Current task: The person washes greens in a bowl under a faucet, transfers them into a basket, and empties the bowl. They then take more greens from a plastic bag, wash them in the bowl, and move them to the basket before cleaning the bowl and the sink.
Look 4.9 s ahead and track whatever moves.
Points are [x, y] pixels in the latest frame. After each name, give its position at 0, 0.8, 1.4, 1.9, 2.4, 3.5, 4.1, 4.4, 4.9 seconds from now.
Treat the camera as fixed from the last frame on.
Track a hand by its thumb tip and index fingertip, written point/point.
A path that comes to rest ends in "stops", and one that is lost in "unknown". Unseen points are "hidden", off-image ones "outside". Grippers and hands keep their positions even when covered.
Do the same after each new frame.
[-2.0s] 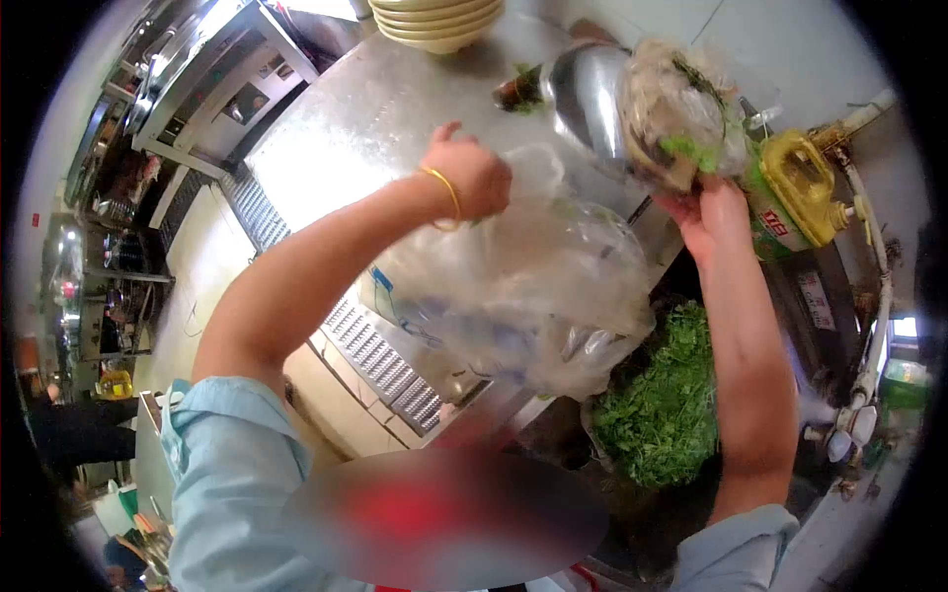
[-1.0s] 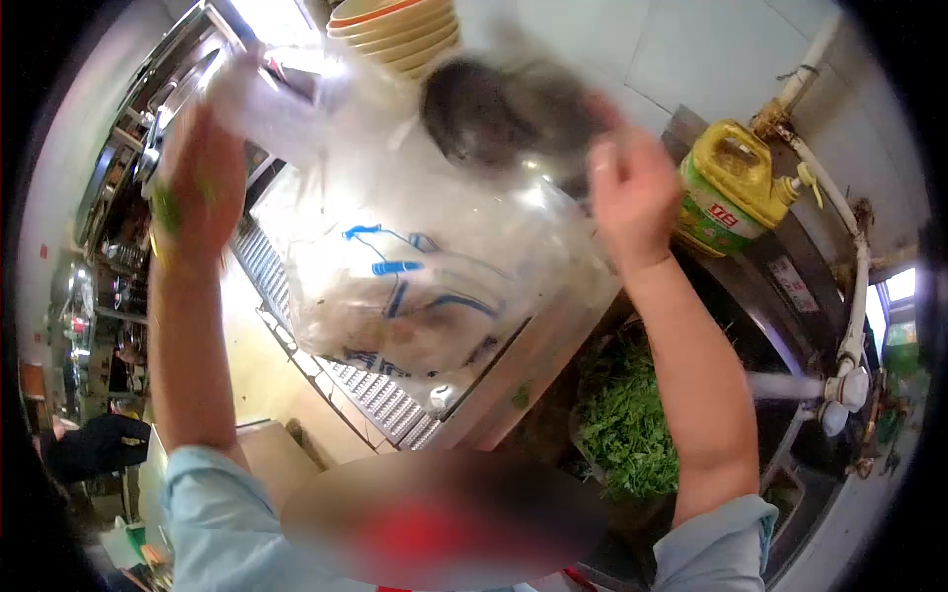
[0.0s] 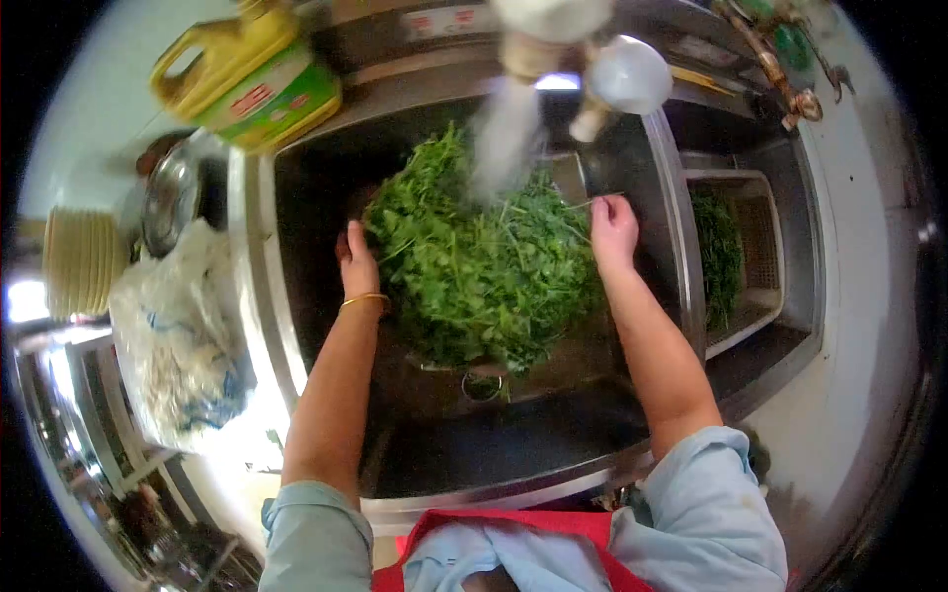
large metal washing bowl: [481, 259] [476, 269] [476, 269] [476, 269] [472, 269] [462, 273] stops
large bunch of leafy greens: [478, 255] [471, 307] [476, 252] [470, 218] [478, 250] [462, 259] [458, 265] [467, 258] [449, 251]
left hand: [355, 221]/[354, 240] [464, 263]/[438, 233] [474, 367]/[472, 288] [465, 306]/[478, 266] [353, 291]/[351, 292] [386, 313]/[378, 294] [389, 303]/[388, 288] [411, 331]/[409, 310] [432, 269]/[430, 240]
right hand: [595, 200]/[602, 200] [469, 270]/[465, 233] [496, 355]/[473, 286] [498, 302]/[466, 261] [593, 283]/[586, 303] [534, 171]/[543, 174] [473, 204]/[481, 183] [466, 329]/[451, 325] [471, 268]/[462, 262]

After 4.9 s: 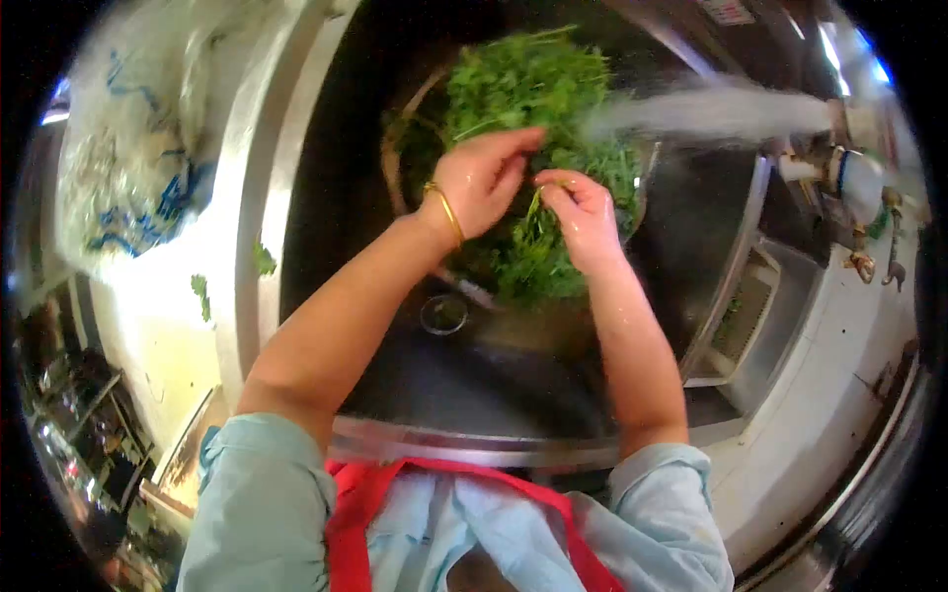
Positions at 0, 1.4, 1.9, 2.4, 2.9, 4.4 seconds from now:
large bunch of leafy greens: [530, 155] [535, 172] [520, 168] [523, 181] [502, 170] [517, 149]
left hand: [517, 164]/[536, 133] [545, 111]/[552, 63] [471, 172]/[425, 139] [501, 128]/[478, 88] [497, 126]/[477, 84] [534, 142]/[444, 112]
right hand: [548, 187]/[541, 176] [555, 203]/[615, 198] [546, 159]/[557, 116] [572, 179]/[624, 158] [525, 167]/[553, 129] [595, 158]/[584, 156]

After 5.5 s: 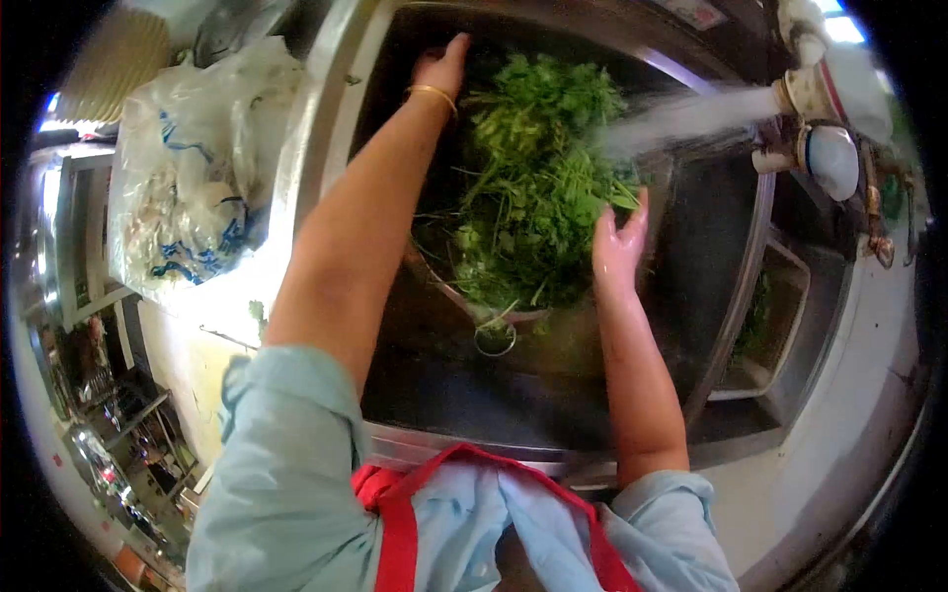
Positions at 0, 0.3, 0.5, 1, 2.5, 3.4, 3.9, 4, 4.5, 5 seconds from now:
large metal washing bowl: [526, 200] [526, 200] [526, 200] [526, 200] [527, 220] [523, 218] [523, 215] [522, 216] [519, 219] [529, 205]
large bunch of leafy greens: [536, 178] [541, 202] [530, 195] [531, 229] [555, 218] [549, 203] [546, 203] [544, 204] [545, 206] [536, 193]
left hand: [464, 44]/[455, 61] [566, 161]/[546, 107] [569, 193]/[544, 139] [434, 243]/[397, 202] [466, 306]/[490, 306] [455, 303]/[491, 298] [461, 306]/[490, 309] [465, 309]/[493, 313] [467, 308]/[492, 312] [474, 316]/[487, 316]
right hand: [604, 205]/[639, 192] [565, 201]/[590, 198] [554, 190]/[574, 187] [561, 337]/[562, 334] [498, 298]/[503, 284] [509, 296]/[517, 288] [510, 296]/[519, 290] [509, 298]/[517, 293] [505, 306]/[514, 302] [572, 361]/[583, 356]

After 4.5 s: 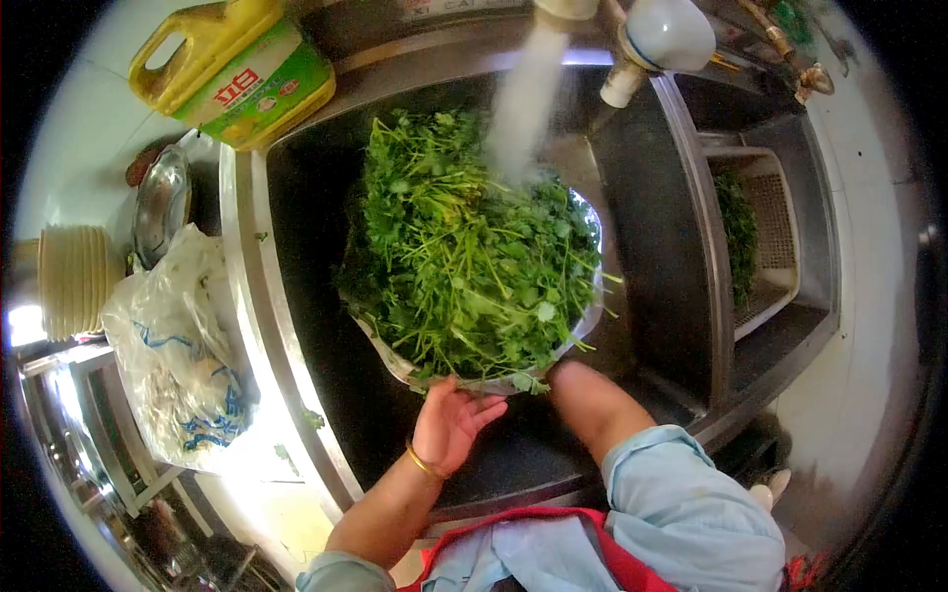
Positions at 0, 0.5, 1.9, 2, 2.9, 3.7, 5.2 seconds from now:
large metal washing bowl: [474, 269] [479, 251] [513, 242] stops
large bunch of leafy greens: [471, 252] [463, 243] [496, 237] [505, 240] [517, 236] [527, 221] [504, 211]
left hand: [451, 378]/[481, 368] [468, 380]/[483, 372] [557, 221]/[521, 156] [548, 232]/[515, 161] [494, 203]/[485, 149] [494, 146]/[451, 121] [462, 170]/[481, 162]
right hand: [515, 349]/[522, 341] [583, 375]/[594, 364] [559, 224]/[556, 170] [544, 257]/[545, 182] [534, 184]/[530, 144] [532, 162]/[534, 133] [513, 158]/[525, 118]

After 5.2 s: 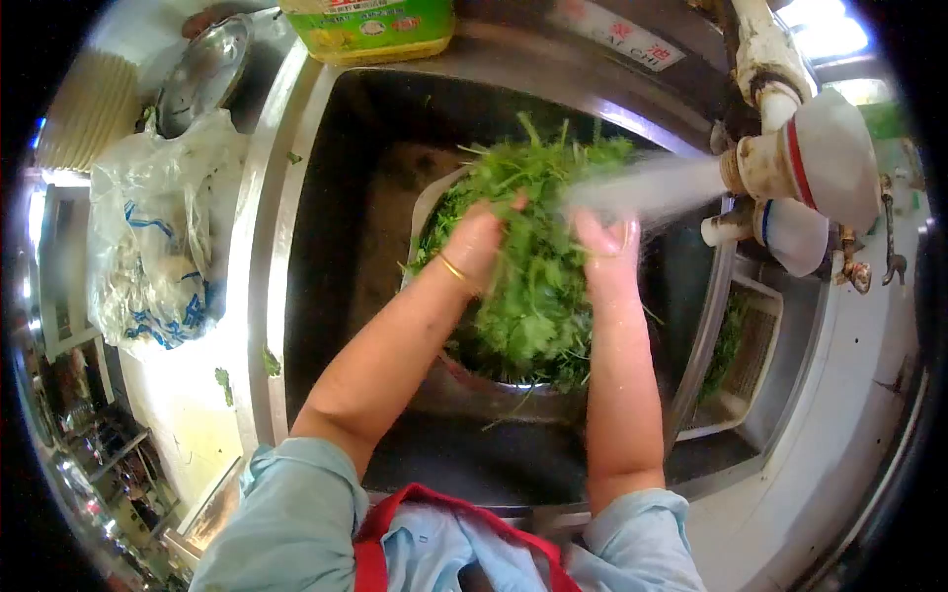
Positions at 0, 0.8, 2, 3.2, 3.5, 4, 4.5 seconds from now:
large bunch of leafy greens: [530, 252] [522, 262] [553, 269] [544, 257] [544, 256] [526, 258] [550, 243]
left hand: [518, 201]/[535, 200] [508, 209]/[507, 184] [579, 235]/[585, 220] [505, 156]/[543, 153] [479, 153]/[507, 151] [495, 131]/[501, 146] [587, 183]/[569, 177]
right hand: [568, 216]/[595, 181] [588, 233]/[602, 212] [616, 260]/[628, 231] [586, 219]/[570, 193] [593, 183]/[584, 166] [605, 170]/[607, 169] [659, 193]/[645, 180]

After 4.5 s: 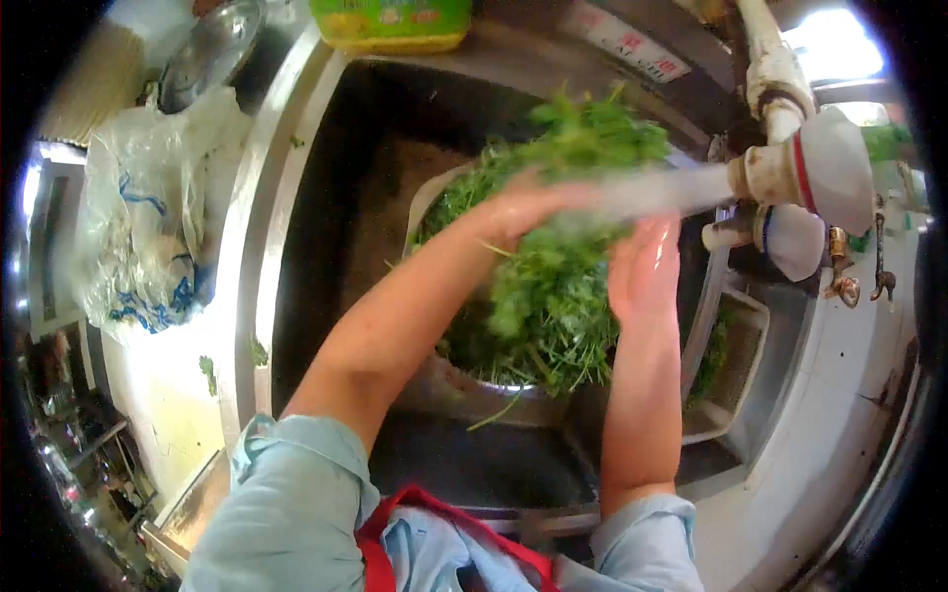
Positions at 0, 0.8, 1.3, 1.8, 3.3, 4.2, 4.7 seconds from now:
large bunch of leafy greens: [548, 244] [528, 253] [526, 247] [534, 240] [578, 277] [553, 294] [544, 281]
small pile of dark greens: [711, 358] [711, 358] [711, 358] [711, 358] [711, 358] [701, 365] [738, 380]
left hand: [589, 187]/[568, 181] [542, 200]/[534, 178] [501, 179]/[517, 188] [545, 211]/[567, 215] [532, 214]/[530, 203] [443, 396]/[421, 373] [449, 346]/[468, 254]
right hand: [659, 200]/[645, 187] [604, 197]/[589, 192] [597, 222]/[582, 214] [527, 260]/[548, 227] [567, 263]/[558, 246] [711, 398]/[725, 382] [593, 214]/[599, 195]

